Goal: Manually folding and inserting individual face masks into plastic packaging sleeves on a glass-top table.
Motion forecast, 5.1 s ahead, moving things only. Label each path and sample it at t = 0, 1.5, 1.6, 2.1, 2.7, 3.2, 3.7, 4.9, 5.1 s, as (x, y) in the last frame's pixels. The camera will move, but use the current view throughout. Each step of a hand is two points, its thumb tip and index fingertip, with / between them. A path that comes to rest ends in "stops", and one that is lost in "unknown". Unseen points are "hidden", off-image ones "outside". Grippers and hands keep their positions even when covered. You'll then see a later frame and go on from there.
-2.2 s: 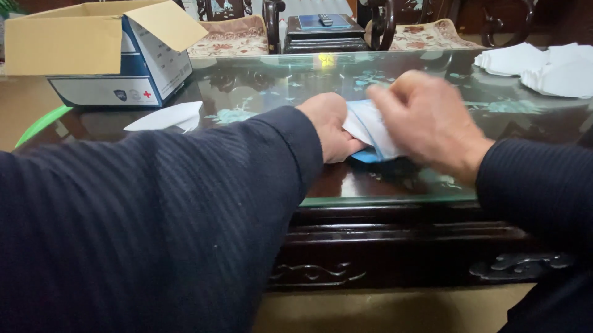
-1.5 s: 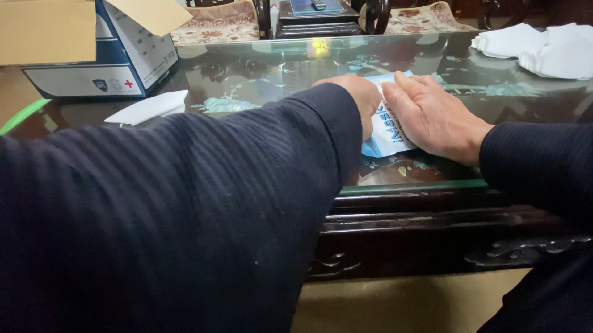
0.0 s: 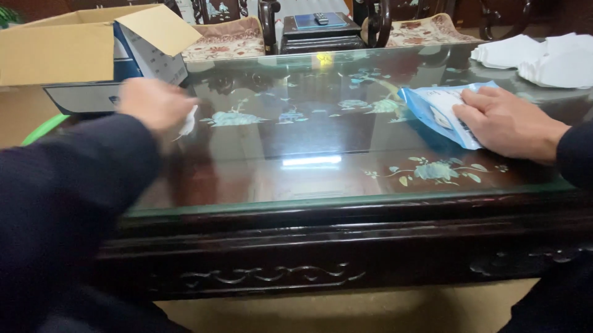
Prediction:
blue and white plastic sleeve: (447, 111) hidden hidden hidden (470, 86) (470, 86) (432, 110) (377, 126) (383, 128)
white folded face mask: (188, 120) (343, 103) (344, 106) (338, 91) (349, 96) (340, 116) (344, 117) (346, 118) hidden
left hand: (201, 104)/(192, 110) (334, 110)/(327, 118) (333, 111)/(329, 118) (333, 112)/(332, 118) (328, 108)/(330, 114) (330, 102)/(329, 112) (329, 111)/(332, 107) (343, 80)/(350, 106) (367, 81)/(382, 93)
right hand: (457, 103)/(467, 127) (352, 106)/(353, 112) (350, 107)/(352, 112) (354, 110)/(352, 108) (361, 105)/(351, 104) (355, 112)/(365, 105) (417, 109)/(443, 98) (373, 84)/(385, 101) (381, 94)/(392, 125)

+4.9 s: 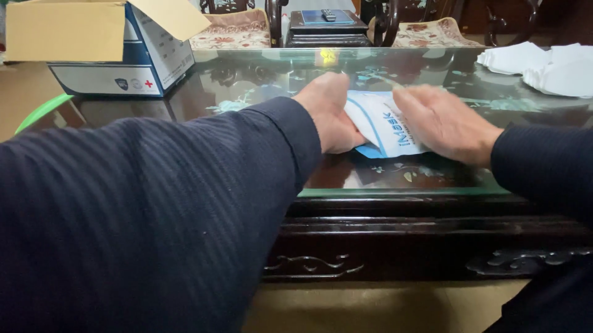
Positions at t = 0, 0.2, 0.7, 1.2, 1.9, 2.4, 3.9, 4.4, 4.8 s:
blue and white plastic sleeve: (389, 125) (395, 127) (402, 134) (398, 132) (395, 112) hidden hidden hidden hidden
stack of white face masks: (562, 79) (562, 79) (562, 79) (562, 79) (562, 79) (562, 79) (562, 79) (532, 73) (498, 66)
left hand: (357, 77)/(360, 104) (381, 79)/(395, 92) (405, 109)/(392, 91) (362, 146)/(355, 149) (342, 116)/(346, 112) (267, 60)/(271, 64) (271, 118)/(269, 119) (274, 113)/(273, 118) (272, 112)/(272, 117)
right hand: (388, 82)/(398, 101) (396, 92)/(404, 125) (402, 98)/(398, 122) (409, 97)/(427, 128) (415, 100)/(415, 115) (441, 123)/(460, 117) unknown

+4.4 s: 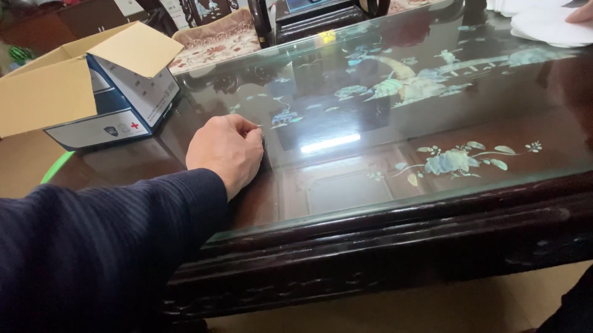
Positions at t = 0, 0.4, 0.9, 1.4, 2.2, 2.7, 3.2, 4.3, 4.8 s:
stack of white face masks: (537, 34) (481, 43) (400, 58) (137, 150) (89, 185) stops
white folded face mask: hidden hidden hidden hidden (317, 65) (342, 109) (330, 85) (350, 112) (341, 116)
left hand: (256, 134)/(258, 137) (253, 134)/(256, 136) (373, 22)/(380, 47) (141, 139)/(131, 154) (290, 68)/(292, 78) (335, 111)/(328, 117) (328, 117)/(326, 117) (334, 104)/(332, 110) (326, 116)/(321, 119)

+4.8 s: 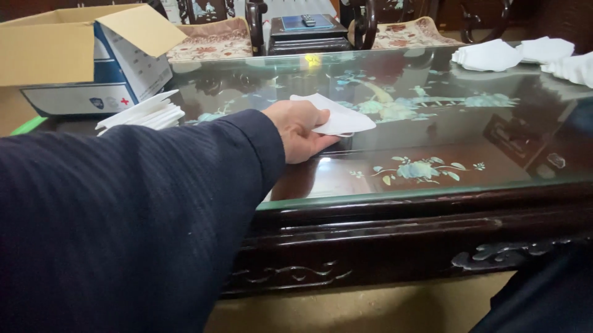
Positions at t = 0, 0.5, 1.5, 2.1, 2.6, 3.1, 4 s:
white folded face mask: (337, 116) (342, 115) (366, 92) (346, 128) hidden hidden hidden
blue and white plastic sleeve: hidden (498, 47) (427, 107) (368, 119) (379, 127) (376, 117) (379, 120)
left hand: (326, 113)/(318, 117) (330, 114)/(329, 115) (351, 96)/(354, 98) (338, 114)/(327, 120) (369, 139)/(365, 122) (353, 127)/(349, 124) (307, 125)/(300, 118)

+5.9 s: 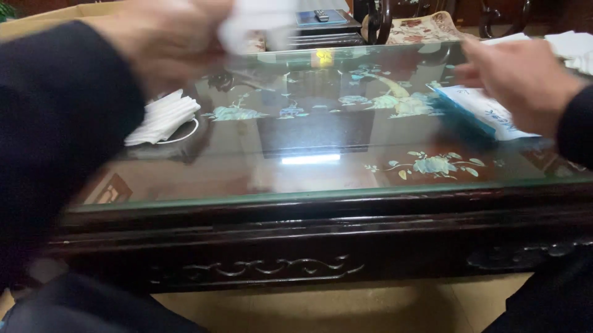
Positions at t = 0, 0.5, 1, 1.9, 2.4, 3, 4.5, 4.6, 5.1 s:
blue and white plastic sleeve: (482, 111) (482, 111) (482, 111) (482, 111) (482, 111) (476, 105) (400, 125) stops
white folded face mask: (259, 20) (364, 98) (361, 99) (368, 99) (360, 109) (362, 108) hidden hidden hidden
left hand: (239, 12)/(230, 17) (352, 103)/(345, 111) (349, 104)/(345, 110) (341, 112)/(353, 95) (346, 107)/(351, 106) (348, 104)/(352, 106) (381, 128)/(368, 119) (380, 126)/(373, 120) (382, 130)/(377, 128)
right hand: (458, 53)/(482, 56) (367, 86)/(368, 100) (368, 104)/(368, 107) (372, 101)/(364, 103) (371, 102)/(378, 100) (457, 109)/(481, 109) (401, 88)/(404, 109) (405, 89)/(416, 110) (408, 88)/(406, 107)

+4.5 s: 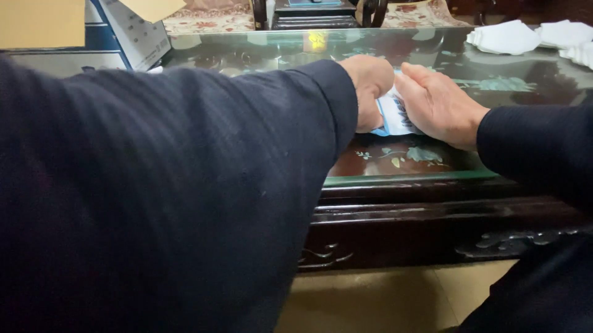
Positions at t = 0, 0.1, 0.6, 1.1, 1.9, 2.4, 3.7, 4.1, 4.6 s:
blue and white plastic sleeve: (396, 111) (398, 113) (399, 114) (404, 113) (402, 109) (456, 97) (462, 95) (463, 96) (476, 117)
white folded face mask: hidden hidden hidden hidden hidden hidden (138, 87) (123, 71) (326, 39)
left hand: (375, 115)/(361, 105) (373, 113)/(366, 106) (374, 117)/(370, 115) (376, 116)/(373, 104) (354, 117)/(341, 108) (316, 97)/(321, 97) (137, 102)/(118, 99) (142, 99)/(95, 96) (308, 47)/(304, 49)
right hand: (397, 73)/(399, 95) (401, 74)/(412, 96) (405, 72)/(401, 93) (396, 79)/(410, 108) (382, 100)/(375, 109) (437, 95)/(475, 117) (458, 85)/(465, 117) (459, 86)/(459, 116) (384, 25)/(375, 52)

